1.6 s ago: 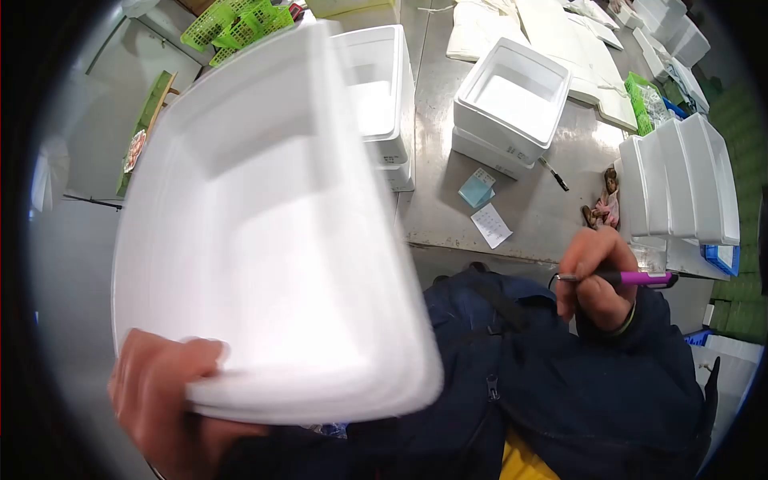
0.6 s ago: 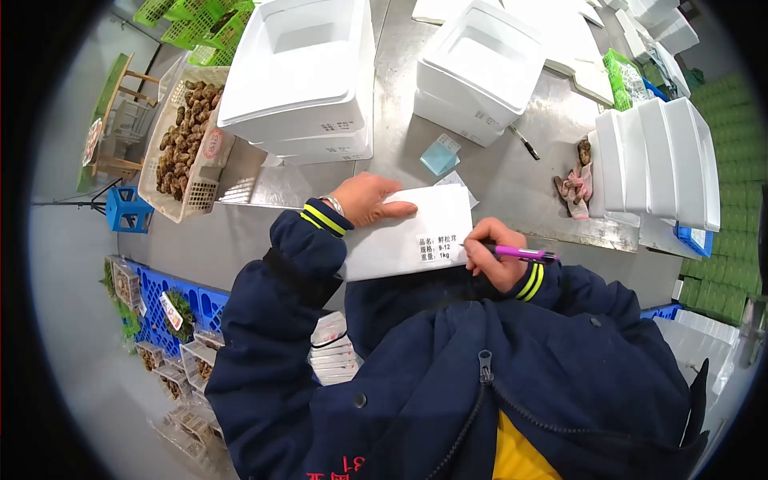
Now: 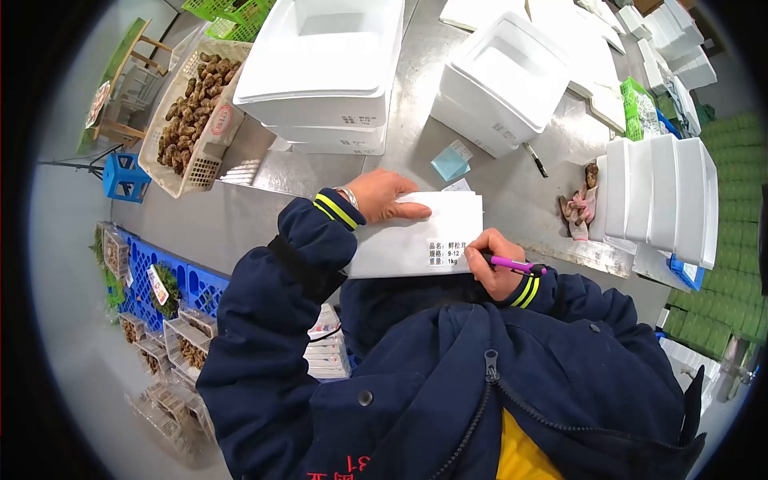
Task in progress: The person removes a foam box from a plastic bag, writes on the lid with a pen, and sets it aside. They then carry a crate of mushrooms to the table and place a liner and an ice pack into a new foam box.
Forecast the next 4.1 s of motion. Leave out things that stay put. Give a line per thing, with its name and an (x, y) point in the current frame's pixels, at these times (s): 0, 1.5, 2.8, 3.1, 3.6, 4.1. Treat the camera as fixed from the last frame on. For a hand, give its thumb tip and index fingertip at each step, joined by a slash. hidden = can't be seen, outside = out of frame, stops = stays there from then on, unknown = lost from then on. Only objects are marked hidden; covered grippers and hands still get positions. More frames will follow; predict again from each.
white foam box: hidden (529, 238) (550, 59) stops
white foam box: (322, 60) (322, 60) (404, 221) stops
purple pen: (508, 264) (673, 327) (519, 267) (502, 260) (500, 258) (525, 239)
right hand: (471, 251)/(474, 253) (639, 279)/(634, 268) (482, 255)/(480, 252) (465, 245)/(466, 248) (463, 240)/(466, 244) (491, 210)/(489, 196)

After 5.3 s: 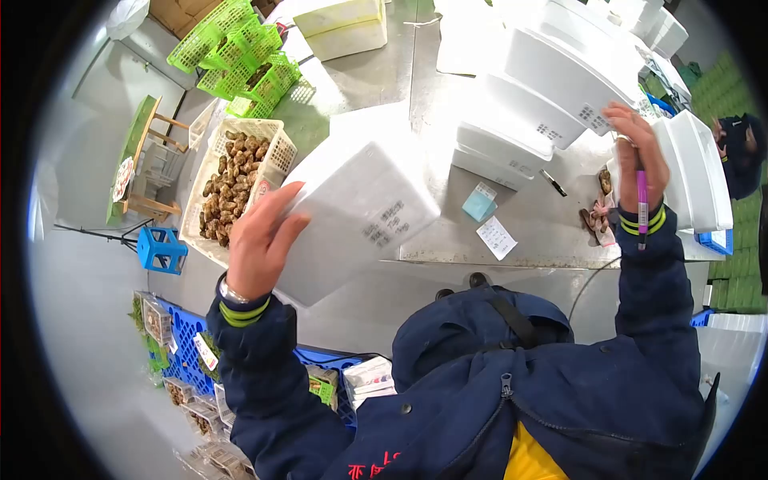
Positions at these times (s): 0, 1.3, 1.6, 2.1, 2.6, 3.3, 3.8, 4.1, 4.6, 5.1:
white foam box: (348, 218) (417, 266) (341, 132) (376, 142) (403, 251) (436, 274) stops
purple pen: (642, 202) (590, 257) (587, 253) (581, 265) (590, 263) (530, 284) (522, 287) stops
left hand: (306, 218)/(297, 187) (386, 277)/(388, 254) (332, 233)/(333, 206) (374, 196)/(374, 181) (366, 233)/(374, 214) (431, 243)/(434, 237) stops
right hand: (619, 134)/(616, 120) (554, 254)/(548, 257) (549, 251)/(542, 253) (558, 258)/(548, 250) (606, 240)/(551, 260) (496, 280)/(494, 280) (488, 281)/(492, 281) (487, 283)/(491, 281) (489, 281)/(492, 280) (489, 276)/(491, 278)

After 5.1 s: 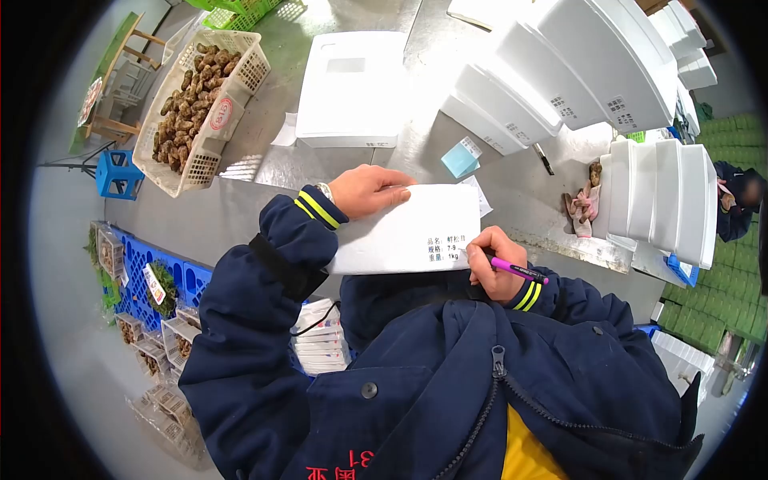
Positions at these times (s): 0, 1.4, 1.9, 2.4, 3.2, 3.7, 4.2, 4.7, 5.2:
white foam box: (407, 229) (407, 229) (407, 228) (407, 229) (354, 262) (280, 222) (299, 141) stops
white foam box: (352, 90) (352, 90) (352, 90) (352, 90) (352, 90) (335, 67) (460, 216) (451, 240) (444, 237)
purple pen: (509, 266) (510, 265) (508, 265) (509, 266) (448, 158) (408, 118) (586, 170) (572, 260) (536, 262)
left hand: (407, 194)/(409, 187) (408, 192)/(410, 185) (408, 191)/(411, 186) (407, 192)/(411, 185) (326, 246)/(329, 229) (278, 275)/(278, 254) (275, 150)/(274, 84) (458, 212)/(438, 202) (457, 209)/(439, 196)
right hand: (471, 251)/(473, 253) (473, 247)/(475, 250) (473, 248)/(476, 251) (473, 250)/(476, 251) (427, 148)/(425, 135) (394, 111)/(394, 91) (554, 196)/(532, 191) (538, 224)/(522, 205) (504, 252)/(503, 246)

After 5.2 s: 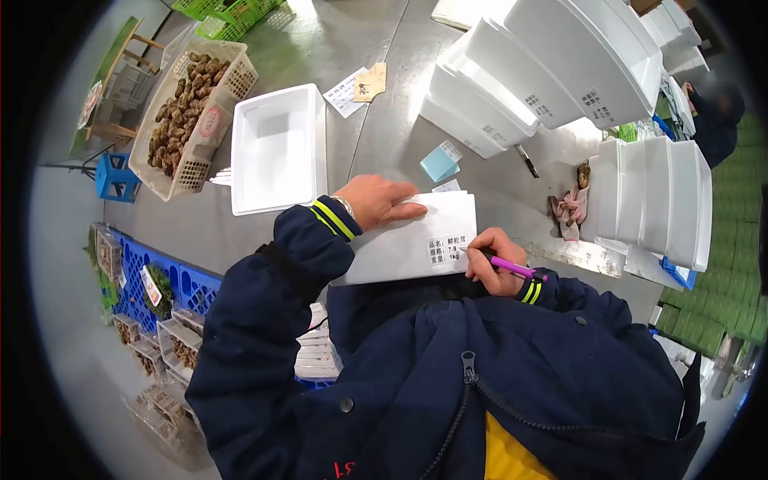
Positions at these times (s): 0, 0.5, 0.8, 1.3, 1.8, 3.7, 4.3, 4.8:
white foam box: (408, 240) (409, 239) (410, 238) (410, 238) (410, 237) hidden (411, 238) (329, 163)
purple pen: (506, 265) (504, 264) (503, 265) (506, 263) (507, 262) (509, 263) (511, 265) (596, 269)
right hand: (471, 255)/(471, 249) (468, 253)/(472, 251) (468, 254)/(472, 253) (471, 249)/(473, 250) (473, 250)/(475, 250) (475, 248)/(477, 248) (478, 252)/(479, 252) (570, 232)/(563, 221)

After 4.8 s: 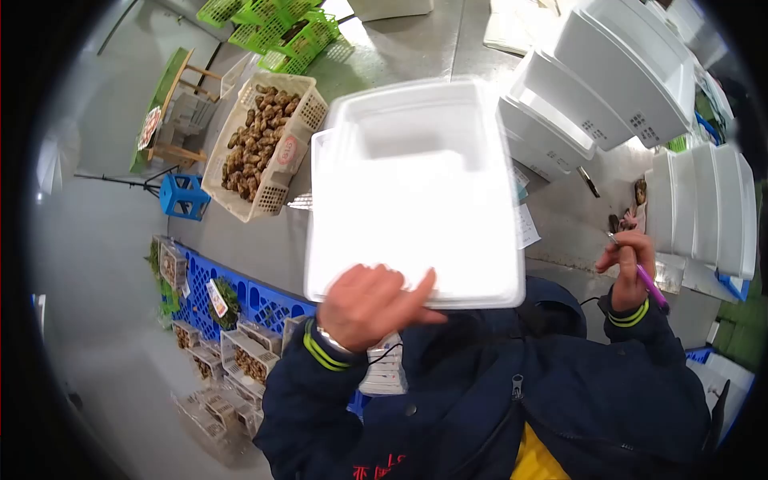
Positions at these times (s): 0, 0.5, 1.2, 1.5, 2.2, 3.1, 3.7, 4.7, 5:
white foam box: (416, 194) (344, 166) (351, 173) (351, 173) (351, 173) (351, 173) hidden hidden hidden
purple pen: (647, 282) (604, 303) (622, 358) hidden hidden hidden hidden hidden hidden
stained pink work glove: (640, 204) (640, 204) (640, 204) (640, 204) (640, 204) (628, 218) (697, 328) (728, 347) (738, 341)
stained pink work glove: (619, 223) (619, 223) (619, 223) (619, 223) (619, 223) (623, 231) (686, 331) (727, 339) hidden
left hand: (434, 305)/(429, 270) (373, 238)/(373, 213) (540, 313)/(545, 302) (591, 341)/(594, 331) (617, 335)/(619, 327) (608, 243)/(606, 239) (683, 331)/(680, 333) (723, 347)/(720, 347) (736, 340)/(733, 341)
right hand: (624, 250)/(618, 240) (584, 282)/(577, 276) (613, 361)/(605, 350) (620, 381)/(604, 386) (646, 384)/(647, 377) (624, 220)/(629, 223) (693, 345)/(693, 337) (733, 354)/(731, 354) (740, 346)/(740, 345)

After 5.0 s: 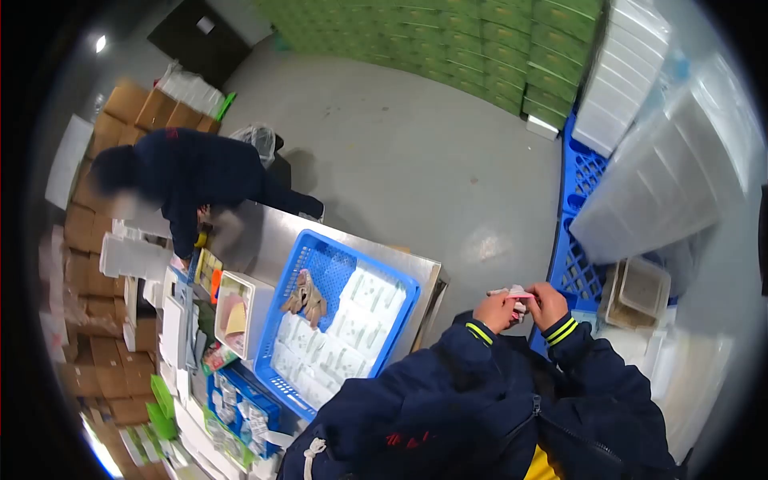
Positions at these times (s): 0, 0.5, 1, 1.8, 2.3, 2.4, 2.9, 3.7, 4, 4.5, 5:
stained pink work glove: (516, 295) (479, 86) (351, 57) (275, 31) (255, 27) (254, 29) (239, 36) (227, 36) (231, 32) (231, 20) (237, 16)
stained pink work glove: hidden hidden hidden (272, 30) (245, 42) (245, 40) (231, 43) (224, 37) (227, 33) (233, 21) (242, 14)
left hand: (513, 296)/(514, 302) (480, 106)/(487, 108) (368, 49)/(371, 54) (278, 26)/(281, 29) (251, 39)/(250, 39) (251, 38)/(250, 37) (235, 42)/(235, 42) (222, 38)/(223, 38) (226, 32)/(228, 33) (233, 24)/(235, 22) (245, 15)/(247, 12)
right hand: (528, 299)/(528, 290) (473, 86)/(467, 79) (344, 57)/(339, 59) (268, 34)/(268, 40) (250, 32)/(251, 35) (249, 34)/(250, 37) (235, 41)/(237, 41) (225, 38)/(226, 39) (229, 34)/(230, 35) (229, 22)/(230, 23) (235, 17)/(236, 18)

